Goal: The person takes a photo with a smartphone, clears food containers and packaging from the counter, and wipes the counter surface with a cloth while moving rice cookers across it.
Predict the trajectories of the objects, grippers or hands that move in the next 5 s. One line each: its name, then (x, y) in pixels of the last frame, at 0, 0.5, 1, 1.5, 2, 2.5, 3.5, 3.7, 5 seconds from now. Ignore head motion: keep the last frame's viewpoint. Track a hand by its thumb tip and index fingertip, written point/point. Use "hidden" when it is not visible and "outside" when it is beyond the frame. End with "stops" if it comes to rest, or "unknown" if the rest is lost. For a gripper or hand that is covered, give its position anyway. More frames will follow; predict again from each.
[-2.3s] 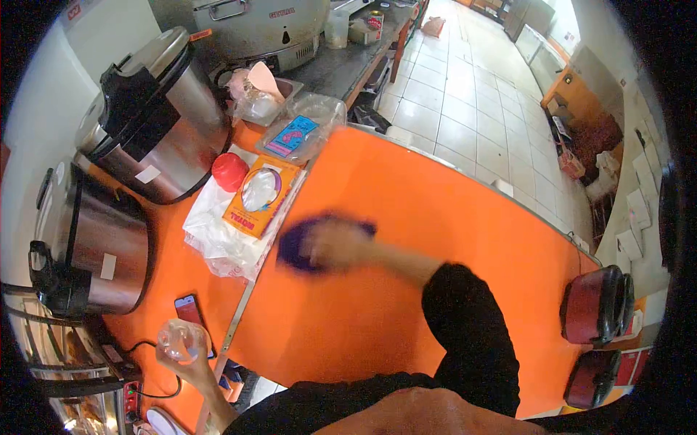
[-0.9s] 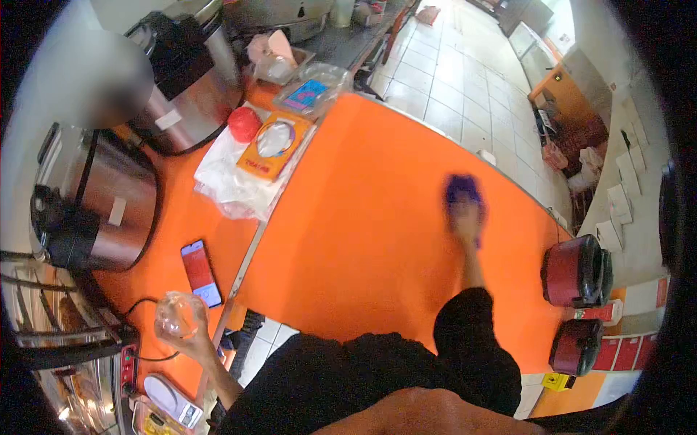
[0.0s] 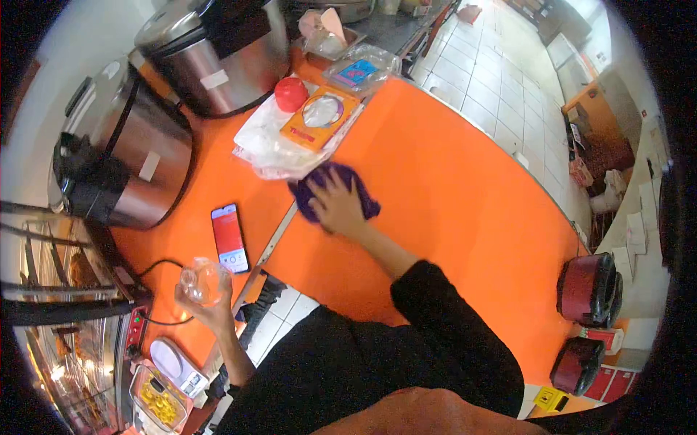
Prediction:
purple cloth: (333, 194) (407, 102) (522, 197) (391, 243) (516, 362) (529, 359) (557, 344) (554, 335) (572, 245)
clear plastic bottle: (203, 283) (229, 251) (248, 225) (278, 215) (373, 252) (436, 294) (474, 315) stops
maroon rice cooker with black lid: (586, 289) (586, 289) (586, 289) (586, 289) (586, 289) (586, 289) (591, 292) (591, 286) (587, 236)
left hand: (226, 278)/(184, 278) (244, 245)/(212, 242) (262, 228)/(227, 218) (288, 223)/(271, 198) (390, 264)/(372, 234) (448, 302)/(432, 279) (604, 328)/(619, 301) (603, 323)/(616, 292) (595, 261)/(604, 225)
right hand: (312, 204)/(312, 184) (393, 100)/(399, 88) (517, 192)/(520, 183) (370, 265)/(378, 243) (509, 349)/(520, 347) (524, 358)/(532, 350) (557, 336)/(563, 333) (551, 330)/(559, 322) (570, 241)/(571, 233)

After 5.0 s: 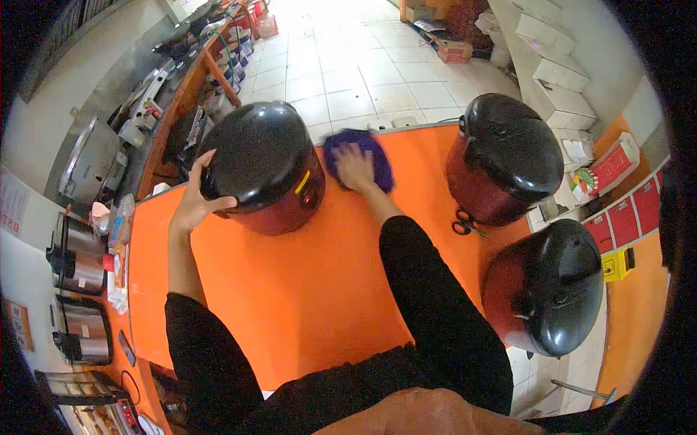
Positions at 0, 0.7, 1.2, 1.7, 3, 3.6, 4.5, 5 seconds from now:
purple cloth: (357, 160) (311, 259) (425, 191) (449, 201) (419, 221) (359, 288) (259, 378) (272, 321)
black-handled scissors: (468, 225) (468, 225) (468, 225) (468, 225) (468, 225) (470, 229) (176, 388) (170, 349)
maroon rice cooker with black lid: (262, 167) (277, 154) stops
maroon rice cooker with black lid: (503, 159) (503, 159) (503, 159) (511, 160) (397, 139) stops
left hand: (236, 205)/(215, 152) (263, 176)/(229, 136) (391, 166)/(376, 106) (529, 165)/(516, 117) (384, 132)/(379, 100) (473, 242)/(471, 224) (183, 379)/(178, 377) (192, 352)/(164, 342)
right hand: (339, 163)/(340, 151) (291, 276)/(292, 258) (405, 193)/(418, 176) (448, 205)/(450, 195) (413, 228)/(418, 214) (390, 290)/(393, 274) (268, 391)/(250, 382) (264, 331)/(267, 320)

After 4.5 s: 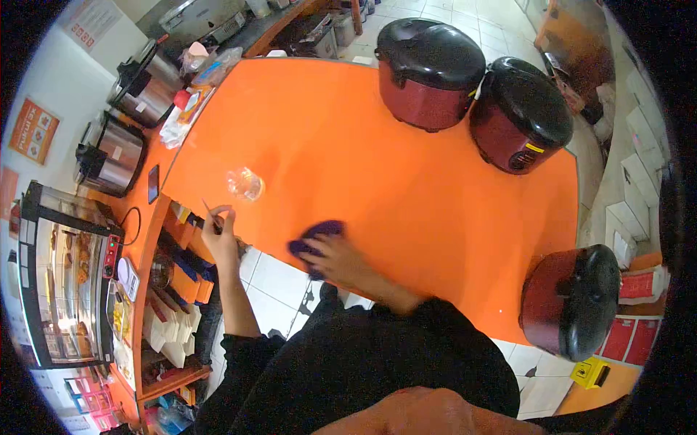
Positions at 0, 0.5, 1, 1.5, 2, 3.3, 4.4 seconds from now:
purple cloth: (318, 246) (362, 198) (502, 249) (216, 165) (458, 279) hidden (531, 237)
clear plastic bottle: (245, 184) (238, 184) (239, 183) (163, 198) (170, 193) (239, 175) (239, 175)
black-handled scissors: (215, 220) (227, 184) (229, 177) (150, 200) (159, 194) (307, 210) (307, 210)
maroon rice cooker with black lid: (570, 301) (570, 301) (570, 301) (570, 301) (570, 301) (567, 281) (520, 230)
left hand: (233, 212)/(227, 208) (248, 197)/(222, 175) (246, 191)/(226, 175) (174, 199)/(156, 196) (182, 195)/(164, 189) (463, 207)/(451, 186) (547, 232)/(541, 209)
right hand: (317, 266)/(306, 246) (345, 205)/(354, 195) (501, 236)/(511, 244) (215, 179)/(212, 165) (447, 282)/(462, 272) (570, 335)/(570, 325) (529, 252)/(531, 239)

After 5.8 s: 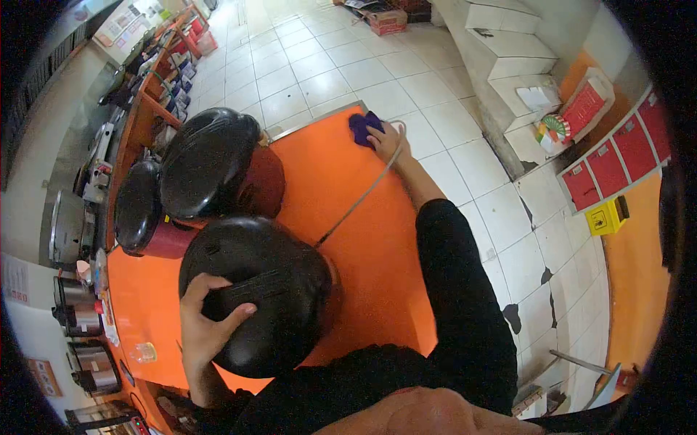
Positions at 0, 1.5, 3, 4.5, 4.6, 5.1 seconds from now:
purple cloth: (366, 128) hidden (287, 306) (338, 246) (374, 243) (330, 256)
maroon rice cooker with black lid: (150, 210) (150, 210) (143, 227) (109, 265) (109, 265) (149, 220)
maroon rice cooker with black lid: (220, 167) (220, 167) (220, 167) (221, 204) stops
maroon rice cooker with black lid: (259, 295) (327, 211) (339, 136) stops
left hand: (252, 308)/(228, 290) (349, 189)/(313, 177) (127, 208)/(115, 200) (175, 193)/(174, 178) (138, 199)/(129, 179) (131, 197)/(119, 199)
right hand: (371, 142)/(369, 132) (412, 189)/(403, 176) (290, 322)/(282, 313) (321, 257)/(321, 240) (356, 252)/(357, 238) (313, 263)/(313, 246)

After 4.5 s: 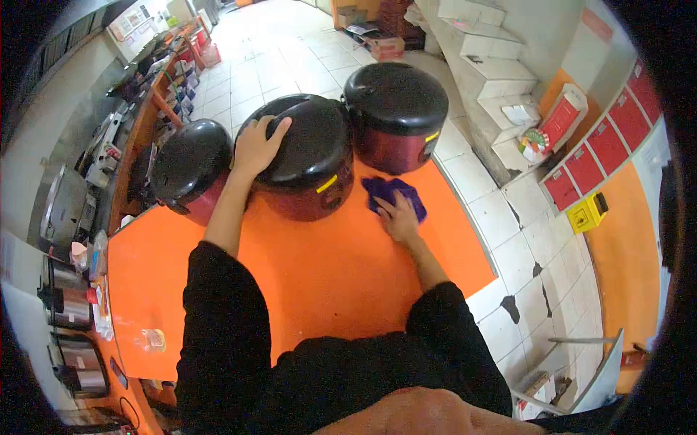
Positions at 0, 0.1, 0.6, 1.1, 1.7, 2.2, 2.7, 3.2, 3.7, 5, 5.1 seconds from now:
purple cloth: (394, 199) (423, 196) (388, 208) (397, 240) (347, 218) (364, 207) (316, 312) (311, 300) (462, 225) (260, 217) (261, 234)
black-handled scissors: (204, 331) (204, 331) (204, 331) (204, 331) (204, 331) (204, 331) (209, 339) (222, 361) hidden hidden hidden
maroon rice cooker with black lid: (194, 170) (194, 170) (205, 170) stops
maroon rice cooker with black lid: (298, 156) (297, 156) (297, 156) (298, 155) (301, 143) stops
left hand: (286, 121)/(270, 118) (245, 117)/(227, 105) (198, 138)/(175, 143) (316, 166)/(292, 128) (316, 148)/(294, 120) (194, 300)/(180, 298) (220, 337)/(193, 338) (227, 363)/(211, 363) outside outside/(277, 434) (263, 434)/(277, 431)
right hand: (380, 210)/(379, 196) (409, 204)/(408, 194) (372, 216)/(372, 201) (393, 249)/(391, 234) (339, 231)/(333, 218) (345, 212)/(347, 199) (315, 327)/(308, 318) (301, 318)/(296, 304) (448, 228)/(448, 216) (255, 188)/(248, 185) (248, 230)/(250, 220)

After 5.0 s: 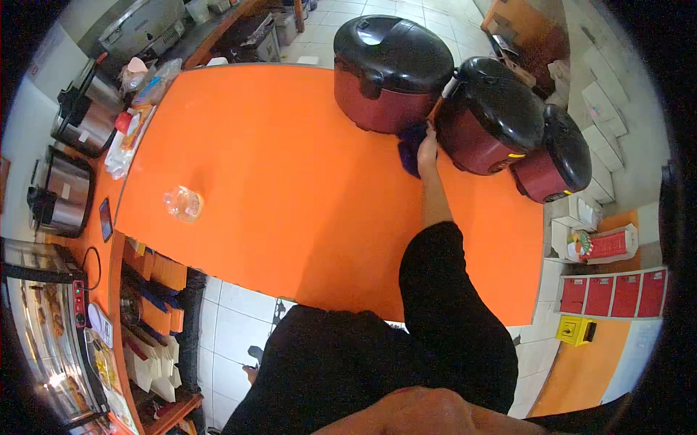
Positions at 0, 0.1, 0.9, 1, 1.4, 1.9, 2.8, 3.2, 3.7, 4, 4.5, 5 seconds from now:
purple cloth: (413, 149) (409, 166) (402, 149) (400, 151) (419, 131) (435, 223) (451, 216) (506, 225) (373, 214) (538, 249) (357, 305) (477, 194)
black-handled scissors: hidden hidden (236, 354) hidden hidden hidden (337, 13) (372, 27) (394, 46) (295, 161) (198, 329) hidden
maroon rice cooker with black lid: (390, 74) (390, 74) (389, 73) (384, 72) (375, 70) (375, 70) (378, 68) (382, 68) (396, 76) (391, 80) stops
left hand: (238, 361)/(252, 362) (239, 357)/(253, 358) (226, 348)/(240, 349) (229, 346)/(243, 348) (234, 346)/(248, 349) (241, 344)/(255, 347) (349, 20)/(336, 13) (386, 40)/(370, 20) (405, 59)/(392, 36) (312, 183)/(300, 147) (195, 330)/(185, 317) (237, 357)/(241, 360)
right hand: (431, 123)/(419, 113) (403, 154)/(403, 144) (418, 119)/(427, 116) (413, 123)/(422, 118) (416, 113)/(428, 93) (450, 188)/(448, 170) (430, 224)/(439, 205) (502, 220)/(514, 215) (364, 235)/(357, 216) (531, 227)/(536, 229) (353, 314)/(343, 303) (460, 187)/(470, 185)

